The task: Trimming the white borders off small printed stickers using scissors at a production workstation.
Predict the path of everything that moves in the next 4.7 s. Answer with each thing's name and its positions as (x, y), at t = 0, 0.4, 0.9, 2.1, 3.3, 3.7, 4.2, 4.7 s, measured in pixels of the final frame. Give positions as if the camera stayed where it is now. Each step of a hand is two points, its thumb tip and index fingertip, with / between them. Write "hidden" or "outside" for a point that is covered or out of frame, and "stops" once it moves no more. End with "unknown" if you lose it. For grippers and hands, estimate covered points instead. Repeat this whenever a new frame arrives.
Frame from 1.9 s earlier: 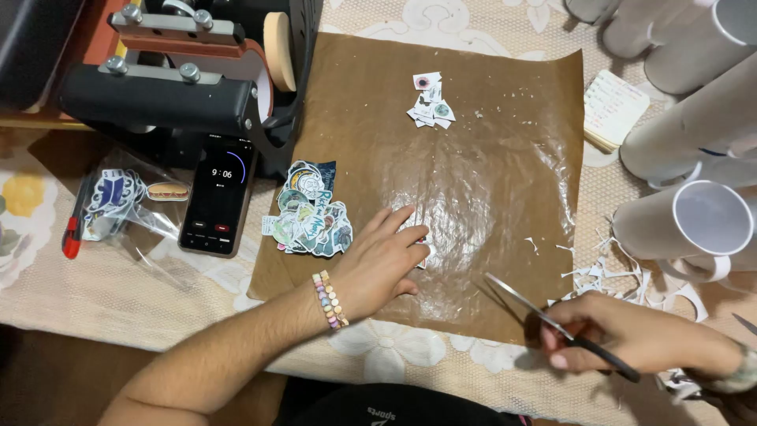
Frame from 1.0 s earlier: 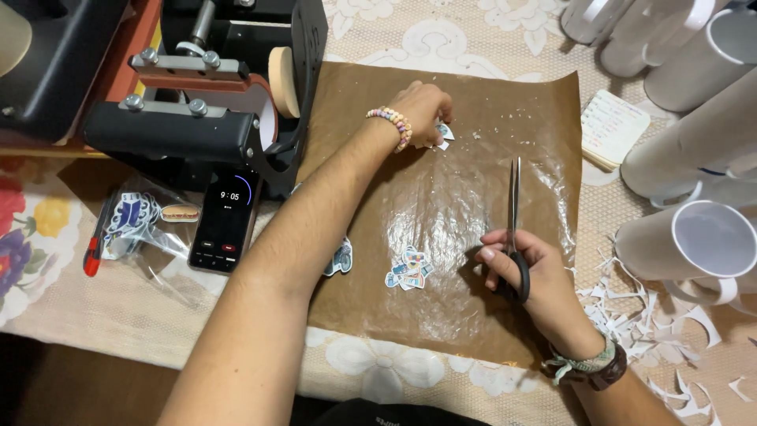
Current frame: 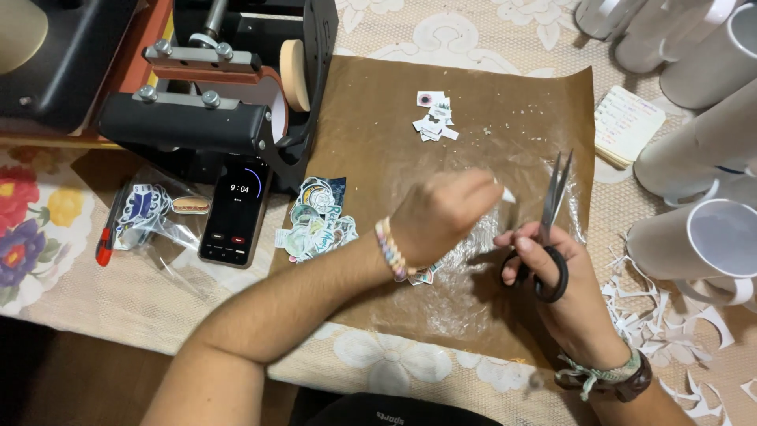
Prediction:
black-handled scissors: (548, 227) (525, 221) (538, 222) (531, 235) (549, 234) (547, 229) (551, 226) (515, 259)
small round green sticker: (506, 194) (481, 221) (481, 239) (474, 250) (490, 242) (488, 239) (489, 238) (507, 220)
left hand: (494, 190)/(491, 200) (484, 233)/(475, 227) (482, 300)/(507, 293) (471, 243)/(476, 237) (490, 248)/(487, 249) (490, 244)/(480, 252) (482, 240)/(485, 239) (506, 217)/(494, 231)
right hand: (518, 242)/(516, 241) (488, 237)/(496, 233) (501, 236)/(515, 229) (483, 249)/(502, 247) (500, 248)/(515, 245) (500, 247)/(514, 230) (494, 245)/(516, 226) (473, 278)/(497, 285)

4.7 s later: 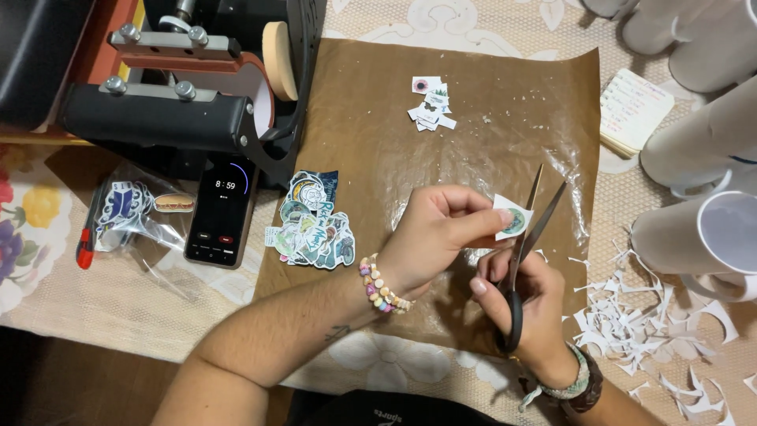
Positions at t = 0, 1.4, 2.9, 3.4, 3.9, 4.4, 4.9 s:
small round green sticker: (512, 220) (509, 229) (503, 229) (501, 228) (500, 229) (499, 228) (492, 229)
left hand: (510, 216)/(497, 230) (512, 229)/(504, 252) (502, 229)/(498, 229) (499, 228)/(497, 227) (500, 228)/(496, 227) (499, 228)/(497, 225) (494, 228)/(491, 225)

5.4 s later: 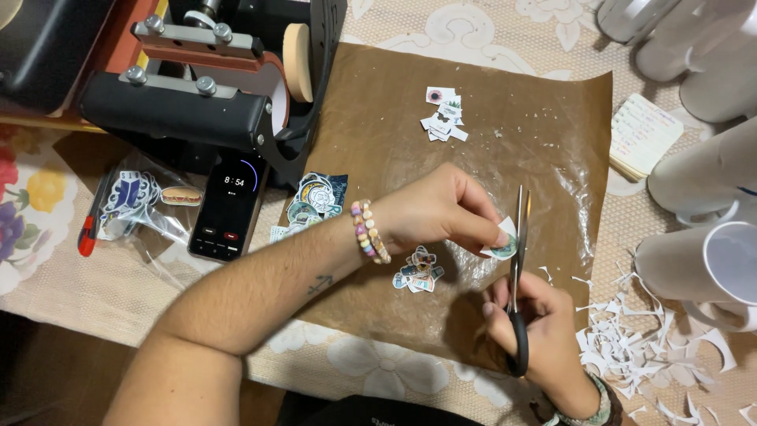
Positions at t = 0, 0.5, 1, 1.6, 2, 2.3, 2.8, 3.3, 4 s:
black-handled scissors: (517, 276) (535, 267) (534, 271) (530, 270) (528, 271) (524, 274) (531, 269) stops
small round green sticker: (503, 243) (533, 238) (530, 245) (527, 244) (524, 244) (518, 245) (528, 242) (524, 248) (522, 250)
left hand: (507, 243)/(497, 244) (531, 239)/(532, 248) (531, 249)/(533, 253) (524, 248)/(526, 240) (520, 248)/(521, 237) (514, 247)/(515, 239) (525, 247)/(525, 236) (530, 252)/(516, 273) (525, 255)/(518, 262)
right hand: (484, 304)/(502, 315) (493, 291)/(509, 302) (493, 290)/(512, 298) (492, 290)/(510, 301) (491, 294)/(507, 305) (488, 300)/(505, 309) (492, 293)/(507, 304) stops

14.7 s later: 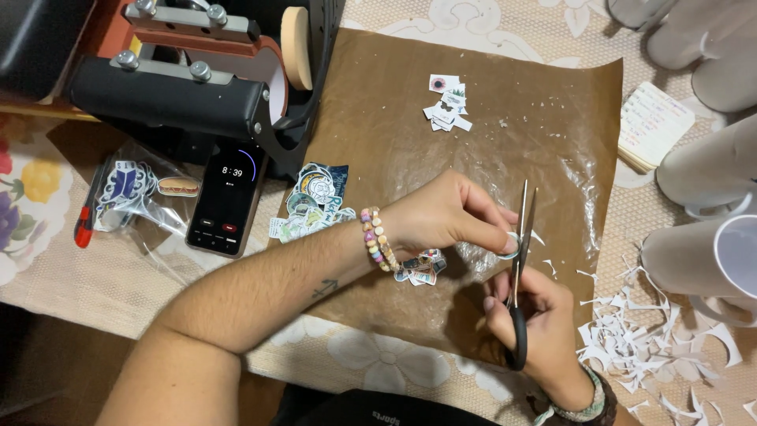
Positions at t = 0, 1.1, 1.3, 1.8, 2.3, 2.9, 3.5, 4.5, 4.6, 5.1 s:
small round green sticker: (509, 246) (519, 249) (518, 248) (515, 248) (506, 249) (525, 240) (521, 245) (512, 245) (510, 245) (505, 246)
left hand: (511, 248)/(511, 243) (521, 252)/(520, 246) (519, 253)/(522, 243) (516, 252)/(517, 246) (507, 258)/(509, 249) (526, 241)/(527, 228) (521, 245)/(522, 238) (514, 245)/(517, 238) (511, 246)/(514, 237) (506, 245)/(510, 237)

